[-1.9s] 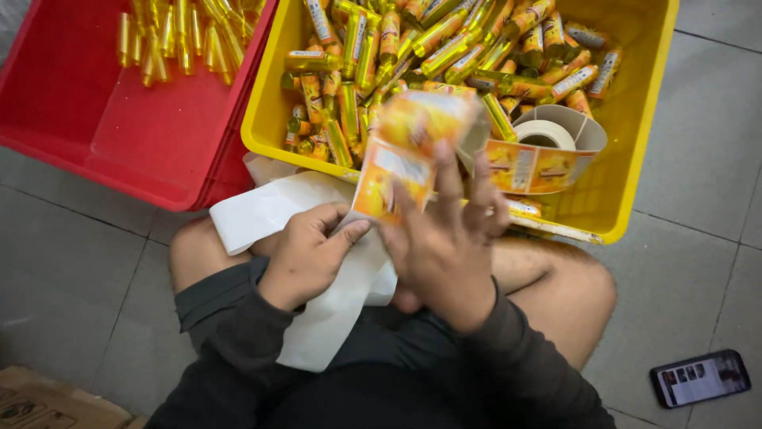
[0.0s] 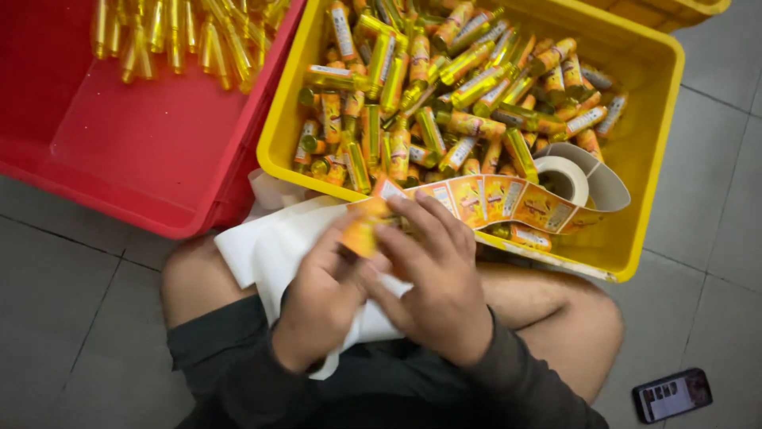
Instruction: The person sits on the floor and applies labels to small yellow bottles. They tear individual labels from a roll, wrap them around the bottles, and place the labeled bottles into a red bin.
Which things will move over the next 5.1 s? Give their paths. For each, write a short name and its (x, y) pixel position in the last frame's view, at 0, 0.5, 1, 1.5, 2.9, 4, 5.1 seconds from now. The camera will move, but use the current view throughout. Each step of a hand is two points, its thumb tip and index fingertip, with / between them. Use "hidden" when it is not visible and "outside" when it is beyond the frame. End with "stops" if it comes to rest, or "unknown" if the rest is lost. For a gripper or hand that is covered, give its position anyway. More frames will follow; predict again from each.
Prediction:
single orange label: (367, 226) (219, 211) (158, 199) (172, 37) (510, 131) (450, 141) (442, 144)
orange label strip unwinding from a roll: (474, 200) (429, 246) stops
small yellow bottle: hidden hidden hidden hidden (380, 133) (412, 125) (411, 122)
left hand: (373, 270)/(367, 218) (207, 230)/(209, 199) (146, 231)/(140, 197) (163, 73)/(156, 57) (365, 132)/(337, 90) (412, 131)/(404, 91) (410, 130)/(416, 102)

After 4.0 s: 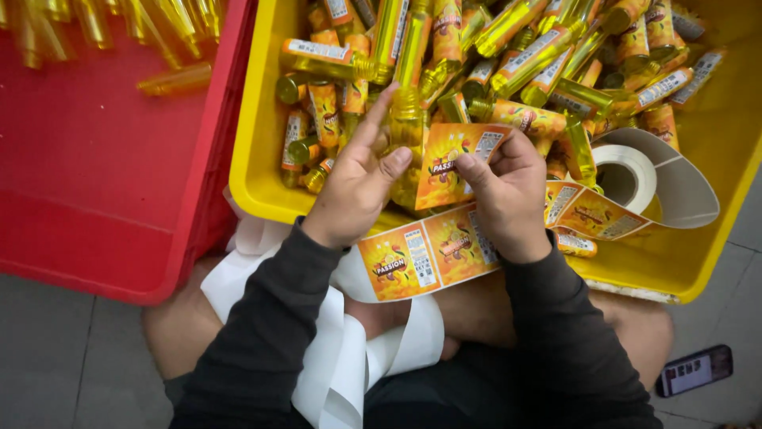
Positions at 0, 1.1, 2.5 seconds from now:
single orange label: (458, 163) (448, 165) (439, 153)
left hand: (406, 155)/(393, 90) (403, 157)/(411, 109) (420, 177)/(427, 150)
right hand: (457, 153)/(471, 143) (446, 159)/(462, 142) (441, 166)/(460, 122)

